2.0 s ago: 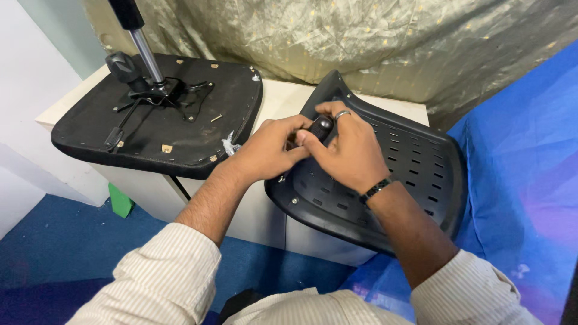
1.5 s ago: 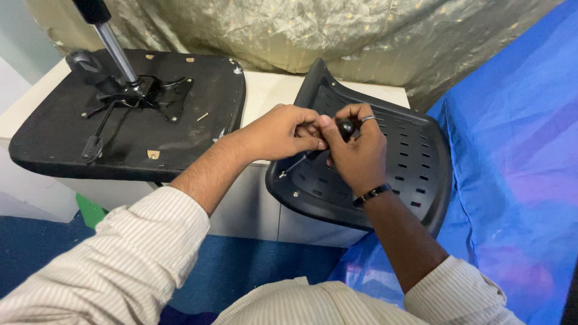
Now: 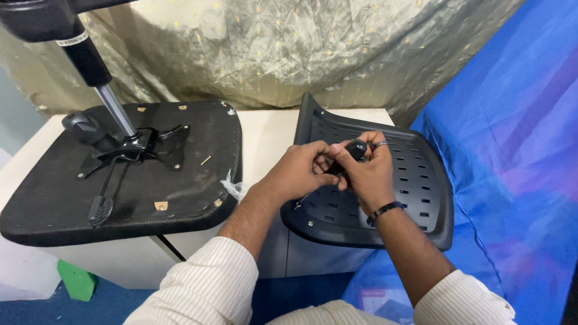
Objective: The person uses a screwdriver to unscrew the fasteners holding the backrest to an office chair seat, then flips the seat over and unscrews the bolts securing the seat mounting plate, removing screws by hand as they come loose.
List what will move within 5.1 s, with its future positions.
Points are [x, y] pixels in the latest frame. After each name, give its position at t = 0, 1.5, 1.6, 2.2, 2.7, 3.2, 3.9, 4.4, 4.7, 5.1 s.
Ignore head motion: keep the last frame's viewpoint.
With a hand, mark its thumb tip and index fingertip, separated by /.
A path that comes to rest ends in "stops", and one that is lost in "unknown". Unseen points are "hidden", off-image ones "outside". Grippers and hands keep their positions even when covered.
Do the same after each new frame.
black-handled screwdriver: [336, 166] [331, 168] [328, 165] [327, 170] [327, 170] [323, 170] [322, 166] [326, 165] [325, 164] [321, 160]
left hand: [332, 181]/[327, 164] [327, 183]/[322, 169] [324, 178]/[325, 165] [321, 185]/[320, 171] [322, 186]/[318, 166] [319, 185]/[319, 170] [321, 182]/[320, 160] [323, 178]/[324, 165] [323, 180]/[321, 164] [316, 177]/[319, 164]
right hand: [338, 145]/[354, 139] [340, 145]/[343, 141] [351, 143]/[341, 139] [358, 151]/[333, 147] [342, 152]/[338, 149] [344, 150]/[338, 138] [340, 150]/[340, 138] [340, 146]/[345, 141] [336, 150]/[345, 144] [333, 153]/[333, 136]

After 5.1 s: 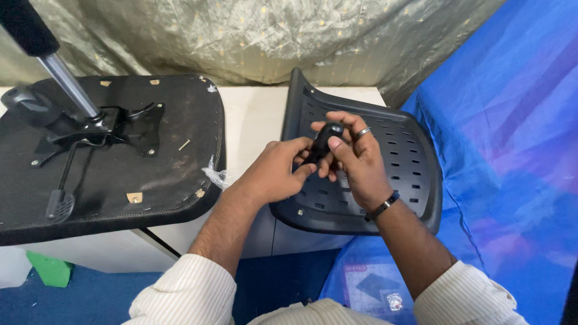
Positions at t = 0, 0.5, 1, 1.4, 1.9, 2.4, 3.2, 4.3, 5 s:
right hand: [331, 142]/[331, 122] [328, 139]/[332, 122] [340, 142]/[339, 126] [345, 142]/[341, 125] [339, 141]/[339, 126] [338, 140]/[345, 128] [340, 138]/[338, 121] [322, 147]/[330, 116] [319, 149]/[326, 131]

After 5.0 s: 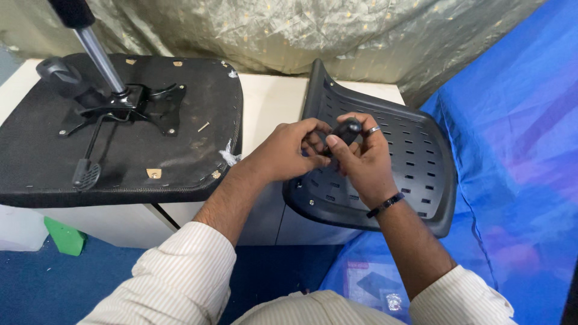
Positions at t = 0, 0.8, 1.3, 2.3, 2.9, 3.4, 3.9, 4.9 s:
black-handled screwdriver: [332, 146] [329, 143] [333, 146] [333, 146] [329, 139] [328, 141] [329, 139] [326, 135]
left hand: [324, 162]/[329, 134] [325, 161]/[332, 137] [323, 167]/[327, 146] [329, 163]/[332, 144] [323, 153]/[323, 142] [324, 159]/[328, 132] [324, 154]/[329, 135] [320, 155]/[319, 144]
right hand: [333, 138]/[341, 121] [340, 138]/[346, 123] [335, 136]/[351, 119] [345, 132]/[355, 110] [334, 140]/[347, 107] [332, 141]/[342, 109] [345, 134]/[347, 107] [331, 131]/[339, 108]

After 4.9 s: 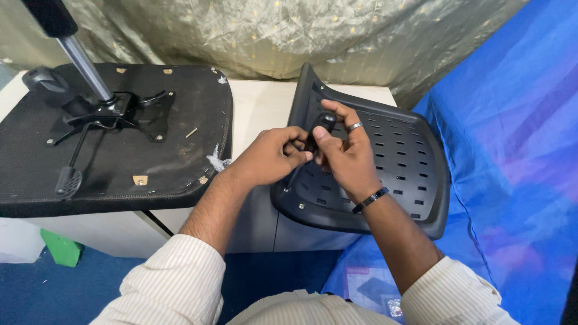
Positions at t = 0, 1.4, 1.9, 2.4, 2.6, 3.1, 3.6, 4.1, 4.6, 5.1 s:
black-handled screwdriver: [313, 138] [323, 142] [317, 140] [312, 153] [315, 156] [325, 163] [317, 164] [325, 165] [330, 138] [296, 145]
black perforated plastic chair backrest: [367, 163] [367, 163] [367, 163] [361, 159] [360, 161] [358, 164] [357, 163] [366, 161] [368, 147] [368, 147]
left hand: [309, 158]/[308, 147] [316, 161]/[314, 153] [312, 152]/[314, 142] [268, 168]/[275, 171] [289, 197]/[289, 187] [290, 202]/[290, 191] [292, 202]/[290, 186] [290, 205]/[285, 195] outside [170, 231]/[176, 242]
right hand: [317, 133]/[325, 111] [319, 132]/[328, 119] [313, 129]/[320, 114] [305, 143]/[329, 130] [312, 152]/[323, 138] [328, 162]/[343, 150] [329, 168]/[326, 149] [328, 164]/[335, 150] [329, 124]/[342, 112] [293, 103]/[287, 100]

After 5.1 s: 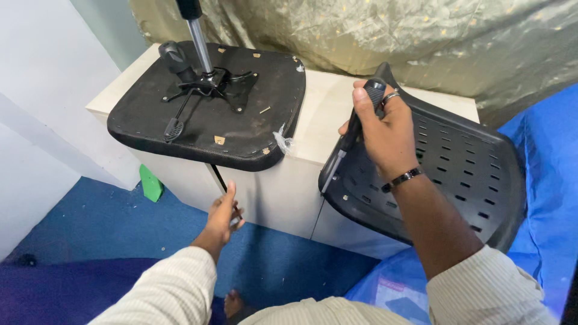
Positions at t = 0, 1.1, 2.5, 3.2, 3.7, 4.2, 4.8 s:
black-handled screwdriver: [352, 134] [284, 145] [301, 96] [304, 105] [307, 82] [310, 82] [305, 78]
black office chair seat with mounting plate and column: [210, 102] [207, 96] [222, 106] [209, 104] [187, 118] [206, 99] [206, 99]
left hand: [230, 186]/[233, 197] [226, 145]/[237, 160] [187, 144]/[167, 134] [173, 128]/[142, 120] [292, 144]/[292, 122] [303, 127]/[300, 122] [301, 124]/[301, 116]
right hand: [358, 93]/[354, 90] [259, 140]/[275, 123] [290, 113]/[303, 100] [291, 107]/[307, 105] [304, 65]/[311, 40] [302, 67]/[309, 43] [297, 65]/[299, 39]

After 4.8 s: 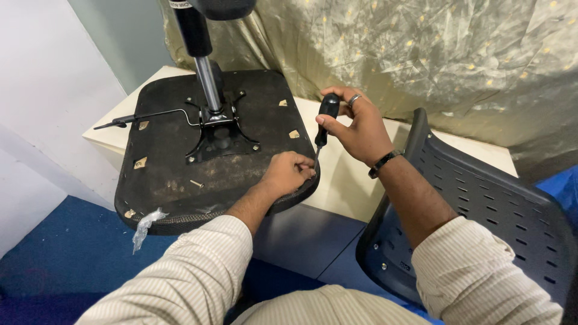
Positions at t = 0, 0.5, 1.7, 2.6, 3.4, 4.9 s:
black-handled screwdriver: [323, 129] [316, 130] [323, 103] [318, 100] [316, 100] [303, 101]
left hand: [313, 173]/[313, 164] [326, 148]/[316, 144] [320, 181]/[292, 148] [324, 181]/[296, 149] [323, 182]/[295, 150] [318, 106]/[308, 94]
right hand: [318, 120]/[323, 93] [314, 121]/[308, 97] [326, 93]/[337, 66] [321, 91]/[324, 61] [320, 95]/[320, 65] [300, 85]/[306, 82]

